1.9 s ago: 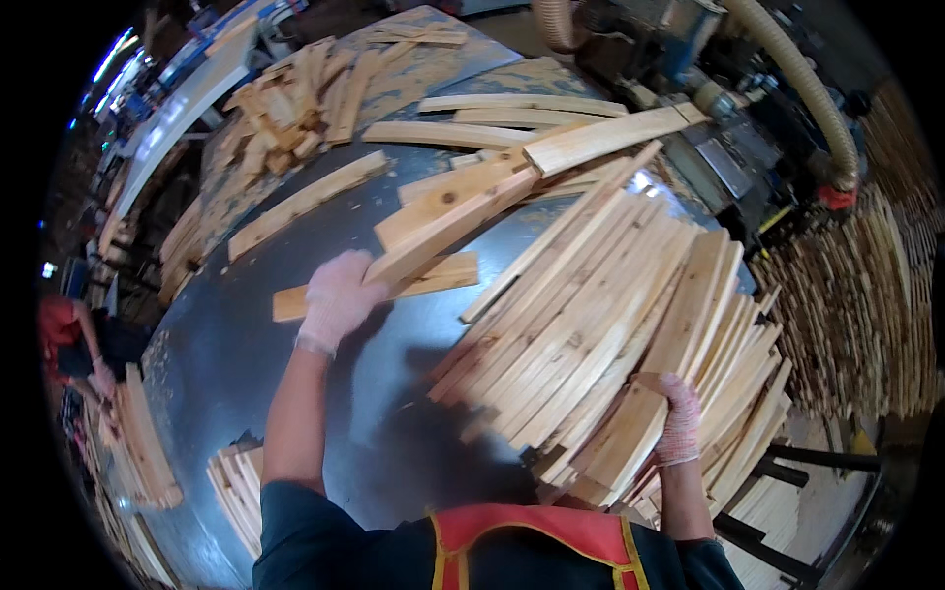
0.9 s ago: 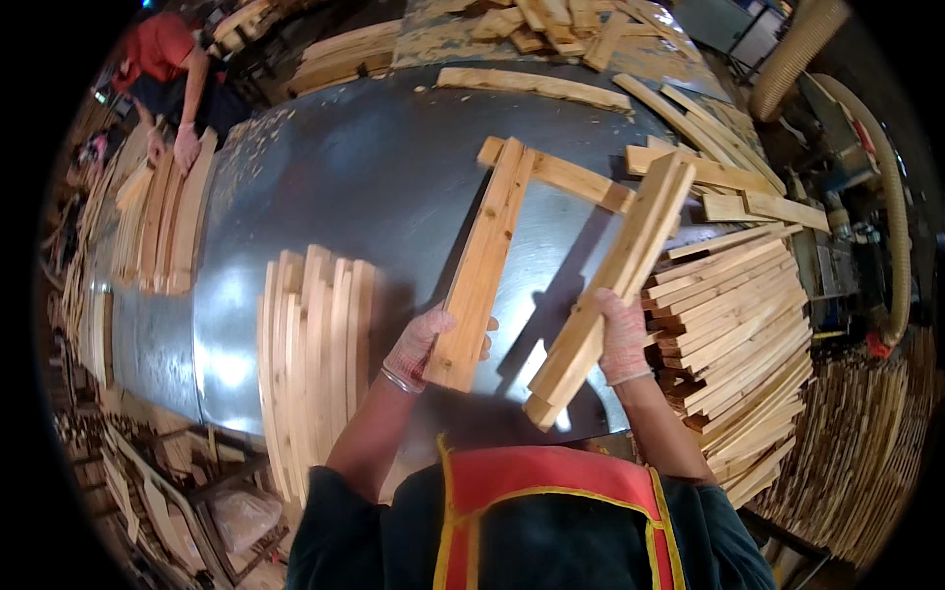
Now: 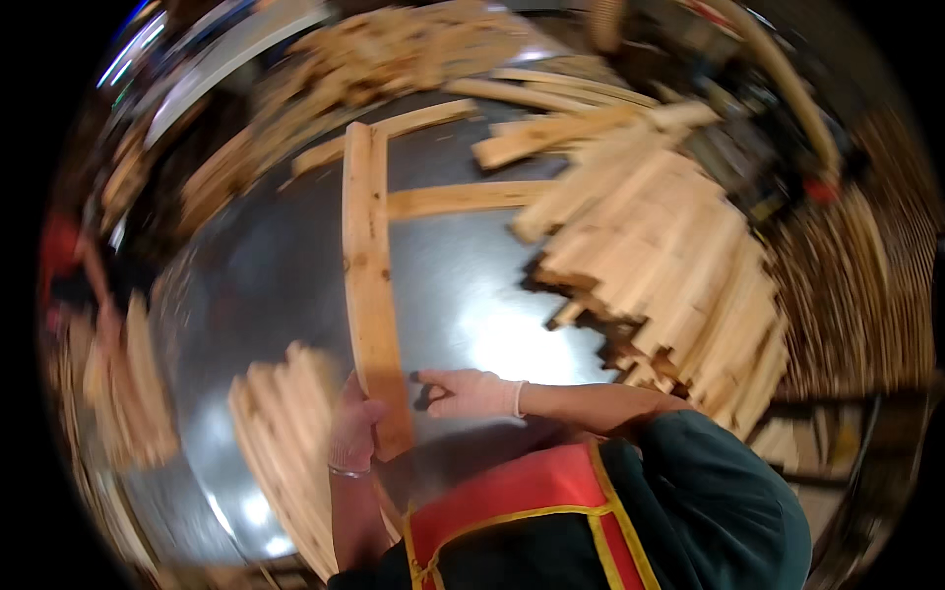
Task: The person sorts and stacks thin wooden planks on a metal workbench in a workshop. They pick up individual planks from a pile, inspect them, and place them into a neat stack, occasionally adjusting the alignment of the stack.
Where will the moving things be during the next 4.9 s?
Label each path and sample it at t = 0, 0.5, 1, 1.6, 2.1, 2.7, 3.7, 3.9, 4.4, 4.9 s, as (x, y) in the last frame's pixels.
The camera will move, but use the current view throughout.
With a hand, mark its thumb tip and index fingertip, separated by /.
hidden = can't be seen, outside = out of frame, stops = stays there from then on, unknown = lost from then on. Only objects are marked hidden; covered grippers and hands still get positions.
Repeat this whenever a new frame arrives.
wide knotty wooden plank: (372, 288) (661, 237) (666, 239) (666, 239) (656, 245) (778, 396) hidden hidden hidden hidden
pale wooden plank: (646, 134) (646, 134) (541, 268) (381, 353) (355, 389) hidden hidden hidden hidden hidden
smooth pale wooden plank: hidden (549, 214) (549, 214) (549, 214) (549, 214) (400, 235) (358, 438) (366, 444) hidden hidden
bundle of narrow wooden planks: hidden hidden hidden hidden hidden hidden (354, 445) (354, 445) (389, 414) (332, 367)
left hand: (388, 403)/(390, 359) (610, 264)/(608, 227) (502, 335)/(503, 324) (403, 449)/(383, 422) (428, 395)/(399, 355) (364, 249)/(353, 223) (364, 503)/(321, 507) (358, 575)/(361, 580) (361, 494)/(362, 488) (335, 404)/(287, 411)
right hand: (436, 411)/(424, 381) (677, 321)/(677, 295) (695, 251)/(691, 227) (562, 371)/(551, 323) (648, 219)/(687, 204) (779, 392)/(791, 383) (589, 309)/(578, 273) (439, 408)/(426, 372) (362, 384)/(367, 350) (332, 374)/(330, 338)

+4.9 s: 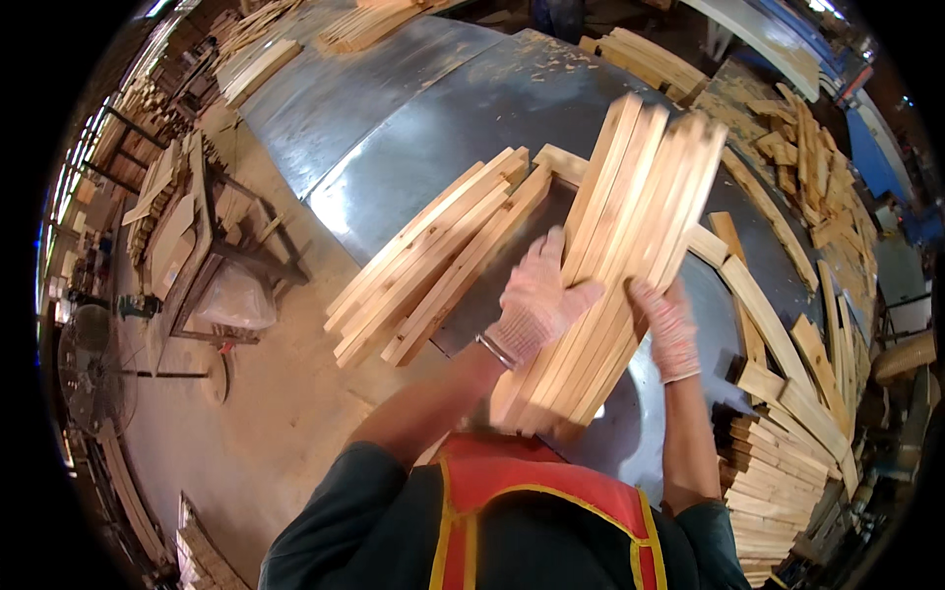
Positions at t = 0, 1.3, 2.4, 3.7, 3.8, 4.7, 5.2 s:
bundle of narrow wooden planks: (613, 265) (496, 310) (502, 299) (486, 279) stops
yellowish knotty plank: hidden hidden (662, 311) (739, 388) (739, 388) (739, 388) hidden
tan plank with dark knots: hidden hidden hidden (516, 291) (514, 295) (684, 378) (684, 378)
golden knotty plank: hidden hidden hidden (503, 288) (502, 287) (626, 332) (779, 391)
brownish wooden plank: hidden hidden hidden (481, 287) (480, 287) (452, 272) (463, 280)
left hand: (595, 287)/(548, 231) (418, 421)/(428, 424) (444, 372)/(426, 341) (462, 373)/(465, 325) (463, 369)/(472, 328) (409, 349)/(426, 328) (425, 366)/(435, 351)
right hand: (637, 279)/(646, 257) (514, 326)/(515, 308) (651, 312)/(647, 308) (512, 331)/(489, 323) (510, 332)/(486, 323) (589, 384)/(601, 348) (702, 284)/(721, 266)

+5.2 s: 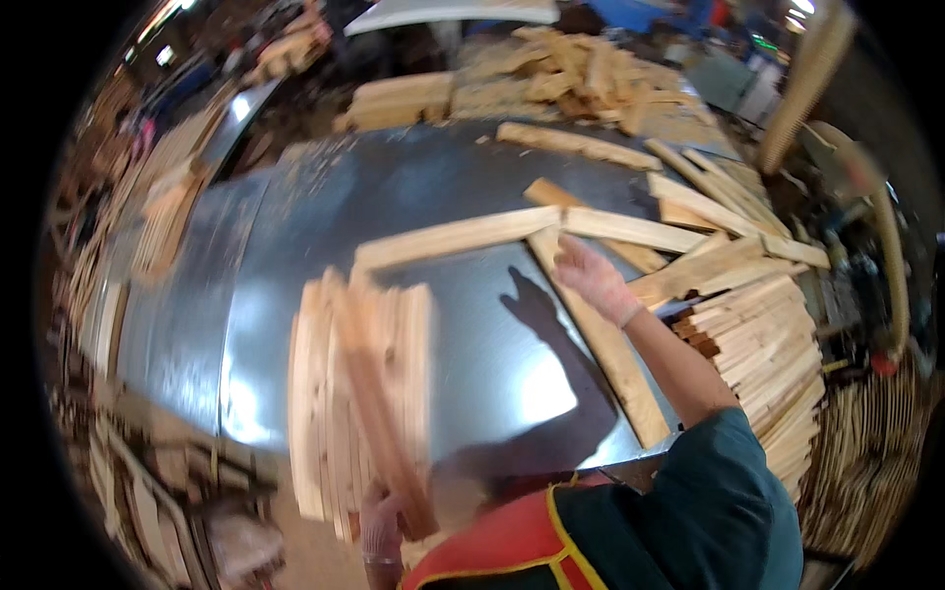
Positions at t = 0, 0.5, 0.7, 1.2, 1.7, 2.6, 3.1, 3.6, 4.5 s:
brownish wooden plank: (378, 410) (417, 381) (491, 319) (459, 363) (328, 353) (658, 299) (669, 281) stops
large batch of wooden planks: (760, 347) (760, 347) (760, 347) (760, 347) (760, 347) (760, 347) (759, 364) (745, 355) (711, 412)
left hand: (405, 497)/(403, 479) (334, 423)/(308, 397) (290, 427)/(264, 418) (310, 465)/(294, 450) (235, 430)/(221, 412) (612, 395)/(624, 334) (706, 309)/(698, 289) (694, 291)/(684, 306) (604, 392)/(602, 397)
right hand: (556, 268)/(563, 237) (510, 368)/(510, 346) (501, 353)/(503, 348) (431, 415)/(443, 397) (317, 408)/(322, 398) (706, 481)/(723, 464) (756, 455)/(739, 457) (754, 446)/(735, 435) (718, 481)/(697, 475)

